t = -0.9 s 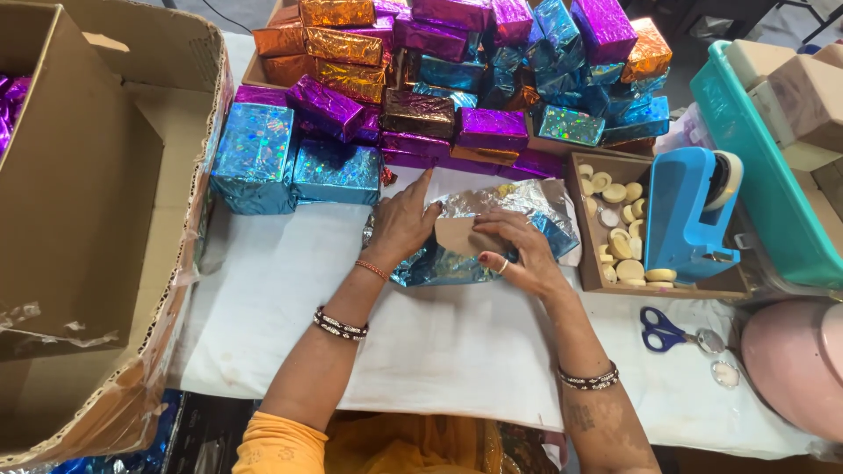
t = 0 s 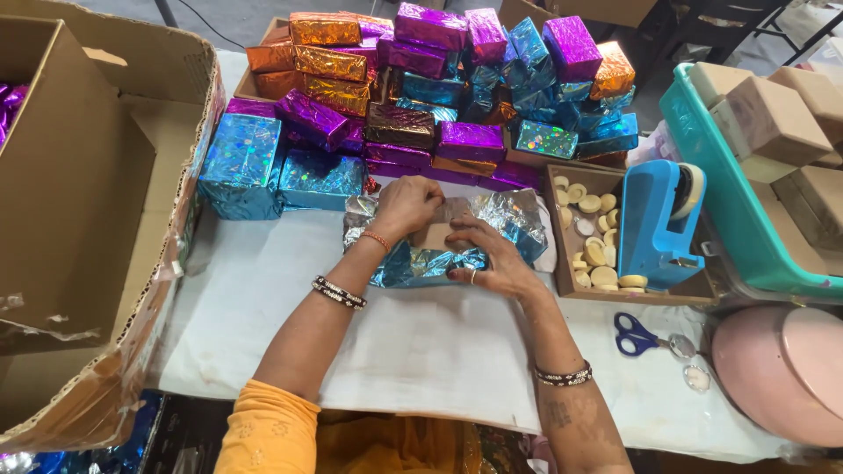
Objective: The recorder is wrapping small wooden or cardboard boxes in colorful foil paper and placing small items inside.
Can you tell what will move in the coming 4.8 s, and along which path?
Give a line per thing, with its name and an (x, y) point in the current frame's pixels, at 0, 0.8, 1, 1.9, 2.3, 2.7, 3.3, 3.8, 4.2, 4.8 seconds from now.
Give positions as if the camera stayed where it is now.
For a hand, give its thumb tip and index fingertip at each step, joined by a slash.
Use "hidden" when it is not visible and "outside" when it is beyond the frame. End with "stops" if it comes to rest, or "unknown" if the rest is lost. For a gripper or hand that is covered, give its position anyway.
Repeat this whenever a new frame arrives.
small brown cardboard box: (445, 237) (456, 243) (455, 243) (457, 242) (457, 255) (453, 256) (452, 249) stops
left hand: (439, 200)/(439, 200) (448, 234)/(446, 235) (456, 245)/(445, 233) (449, 255)/(444, 238) (443, 239)/(440, 238) (446, 241)/(448, 225) (458, 266)/(451, 236) (456, 261)/(450, 241) (446, 252)/(442, 235) (434, 249)/(429, 244)
right hand: (452, 281)/(450, 240) (452, 279)/(460, 217) (453, 276)/(462, 219) (497, 229)/(487, 216) (496, 234)/(488, 227) (467, 285)/(470, 252) (464, 262)/(470, 251) (460, 258)/(458, 215) (463, 258)/(464, 229) (460, 254)/(465, 228)

